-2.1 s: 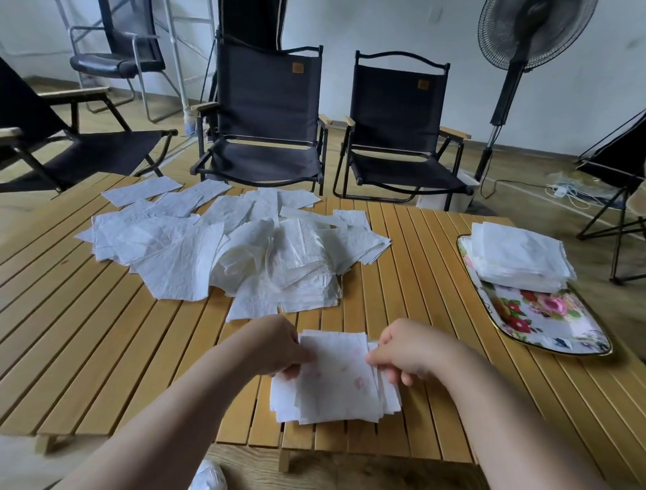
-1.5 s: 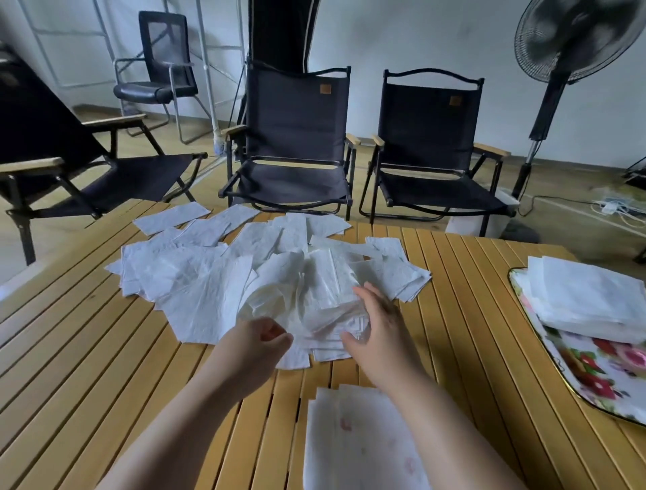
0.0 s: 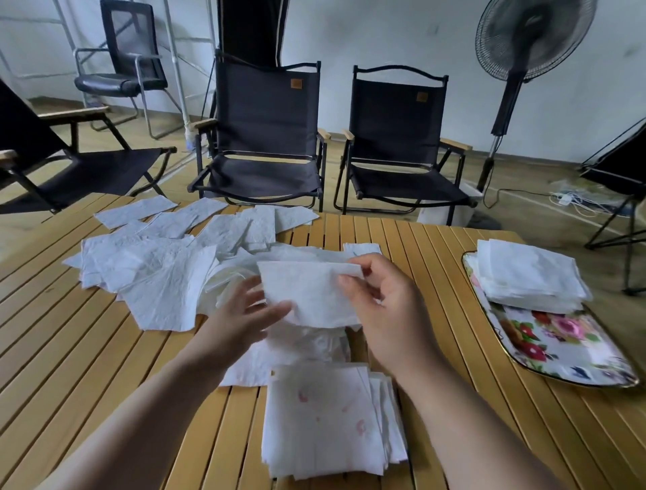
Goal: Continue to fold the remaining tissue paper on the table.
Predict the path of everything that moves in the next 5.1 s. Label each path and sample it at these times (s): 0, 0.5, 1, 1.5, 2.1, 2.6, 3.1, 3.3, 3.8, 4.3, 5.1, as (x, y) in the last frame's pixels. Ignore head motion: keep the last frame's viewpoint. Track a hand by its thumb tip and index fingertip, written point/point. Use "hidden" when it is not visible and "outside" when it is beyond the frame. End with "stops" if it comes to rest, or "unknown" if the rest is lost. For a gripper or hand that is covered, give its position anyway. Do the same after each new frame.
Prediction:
white rectangular tissue: (311, 293) (340, 432) (321, 428) (321, 428) (321, 428) (321, 428) (321, 428) (321, 428) hidden hidden hidden
white rectangular tissue: hidden hidden hidden hidden hidden (311, 286) (313, 295) (330, 288) (342, 403) (334, 423) (334, 423)
left hand: (291, 302)/(279, 278) (300, 389)/(293, 401) (256, 316)/(256, 317) (254, 314)/(254, 309) (254, 316)/(254, 311) (261, 319)/(262, 314) (263, 316)/(262, 309) (278, 309)/(255, 279) (309, 379)/(298, 391) (267, 320)/(262, 347) (275, 313)/(274, 317)
right hand: (342, 275)/(341, 275) (389, 416)/(380, 391) (314, 336)/(319, 298) (330, 309)/(323, 306) (314, 307)/(314, 301) (309, 313)/(315, 303) (332, 287)/(330, 287) (344, 263)/(341, 264) (399, 381)/(393, 381) (315, 324)/(330, 308) (338, 271)/(345, 286)

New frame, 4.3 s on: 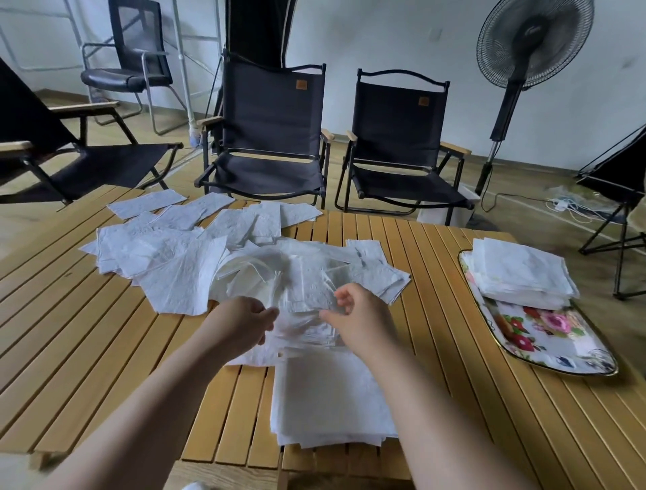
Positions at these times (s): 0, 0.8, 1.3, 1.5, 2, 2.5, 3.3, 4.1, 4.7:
white rectangular tissue: hidden (337, 274) (340, 326) (345, 379) (338, 396) (338, 396) (338, 396) hidden hidden
white rectangular tissue: hidden hidden hidden hidden hidden (341, 282) (339, 272) (341, 397) (339, 400)
left hand: (275, 305)/(270, 329) (283, 298)/(282, 302) (318, 326)/(316, 331) (318, 367)/(307, 381) (277, 310)/(270, 339) (277, 313)/(277, 335) (312, 292)/(313, 294) (301, 346)/(285, 368) (293, 313)/(293, 332)
right hand: (320, 310)/(333, 296) (343, 260)/(349, 273) (372, 318)/(372, 317) (387, 361)/(390, 371) (364, 305)/(364, 295) (347, 296)/(347, 293) (388, 258)/(386, 257) (374, 323)/(384, 330) (361, 306)/(358, 309)

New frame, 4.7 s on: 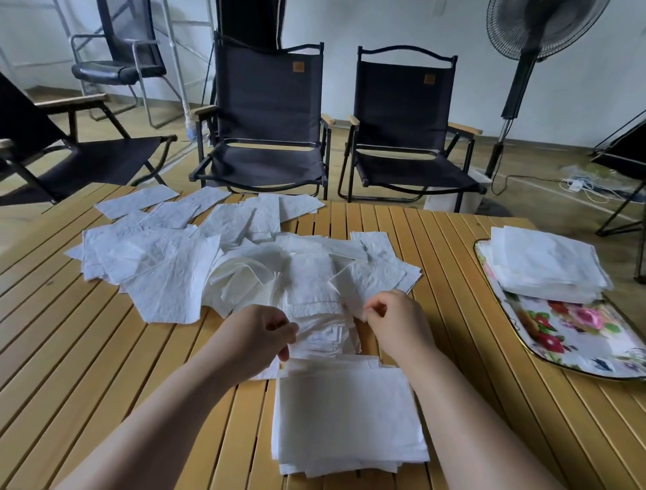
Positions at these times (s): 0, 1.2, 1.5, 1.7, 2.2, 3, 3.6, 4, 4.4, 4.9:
white rectangular tissue: (361, 285) (345, 353) (350, 412) (351, 411) (350, 417) (350, 417) (350, 417) hidden hidden hidden
white tissue with pink print: hidden hidden (392, 282) (392, 282) (392, 288) (347, 325) (337, 359) (355, 406) (346, 416) (344, 413)
left hand: (294, 321)/(295, 343) (330, 352)/(321, 348) (326, 389)/(299, 406) (319, 377)/(277, 400) (280, 322)/(269, 341) (312, 306)/(317, 311) (316, 311)/(303, 325) (319, 358)/(313, 371) (309, 374)/(305, 374) (314, 377)/(305, 376)
right hand: (369, 307)/(366, 311) (383, 323)/(379, 332) (390, 400)/(415, 412) (386, 350)/(410, 371) (396, 307)/(400, 301) (381, 309)/(360, 313) (367, 325)/(367, 335) (380, 370)/(383, 384) (373, 378)/(379, 359) (376, 368)/(379, 368)

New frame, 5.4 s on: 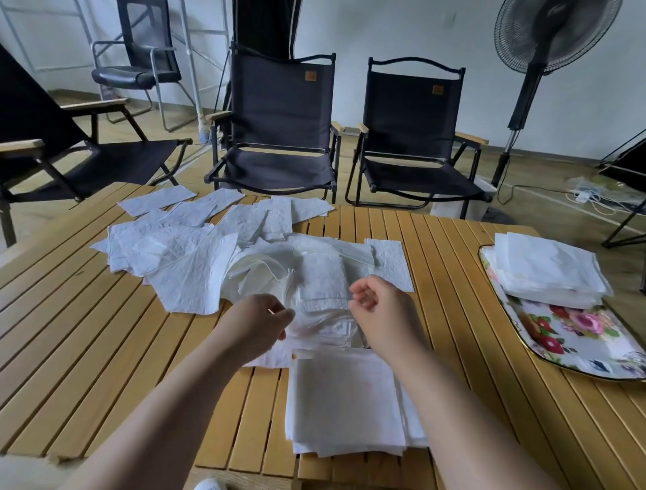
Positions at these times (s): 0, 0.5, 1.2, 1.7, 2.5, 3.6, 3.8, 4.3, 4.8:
white square tissue: (324, 280) (317, 289) (354, 383) (357, 396) (357, 396) (357, 396) (357, 396) hidden hidden
white rectangular tissue: hidden hidden hidden hidden hidden (330, 283) (346, 269) (365, 382) (359, 403)
left hand: (291, 310)/(287, 322) (282, 302)/(282, 309) (335, 362)/(324, 372) (307, 320)/(298, 327) (291, 312)/(286, 322) (294, 313)/(287, 316) (309, 294)/(289, 285) (328, 334)/(329, 342) (316, 338)/(314, 352)
right hand: (353, 301)/(352, 292) (342, 281)/(335, 279) (384, 387)/(390, 393) (366, 311)/(366, 301) (342, 304)/(344, 297) (359, 282)/(351, 284) (372, 264)/(361, 268) (409, 387)/(404, 381) (408, 340)/(418, 352)

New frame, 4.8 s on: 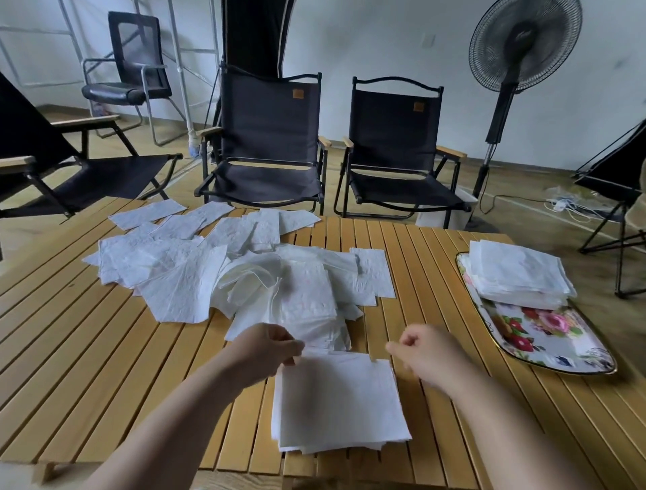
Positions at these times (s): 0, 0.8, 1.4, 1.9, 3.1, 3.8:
white rectangular tissue: (373, 272) (384, 292) (355, 326) (340, 390) (342, 388) hidden
white square tissue: hidden hidden hidden (305, 291) (310, 294) (336, 386)
left hand: (301, 342)/(299, 355) (304, 326)/(309, 335) (319, 326)/(318, 336) (302, 364)/(283, 392) (281, 311)/(276, 298) (314, 375)/(305, 390)
right hand: (388, 342)/(397, 353) (395, 315)/(399, 321) (379, 309)/(369, 324) (367, 347)/(384, 342) (338, 282)/(331, 284) (362, 392)/(377, 401)

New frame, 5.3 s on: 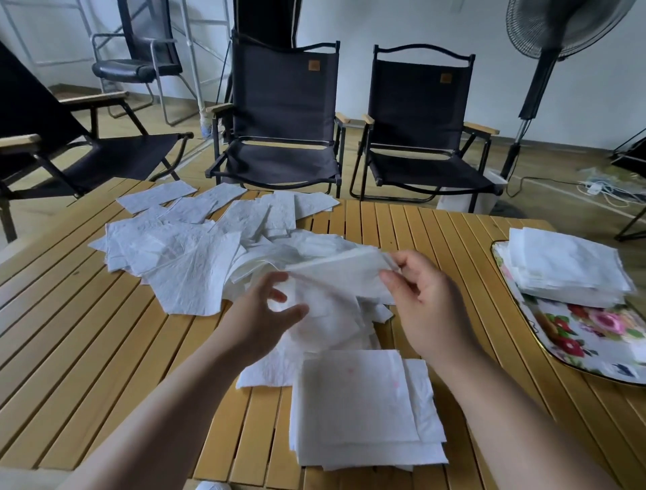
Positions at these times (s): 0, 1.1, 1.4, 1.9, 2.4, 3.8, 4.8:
white rectangular tissue: (341, 275) (361, 404) (361, 404) (361, 404) hidden hidden hidden
white square tissue: hidden (325, 291) (320, 292) (344, 279) (360, 393) (353, 422) hidden
white tissue with pink print: hidden hidden hidden hidden hidden (400, 359) (361, 397)
left hand: (310, 303)/(290, 275) (300, 326)/(290, 348) (282, 312)/(279, 327) (305, 299)/(285, 277) (340, 351)/(331, 358) (351, 336)/(358, 345) (296, 316)/(292, 322)
right hand: (381, 271)/(376, 267) (391, 318)/(393, 312) (334, 322)/(331, 291) (356, 281)/(350, 288) (415, 406)/(417, 414) (416, 317)/(421, 315) (361, 308)/(374, 310)

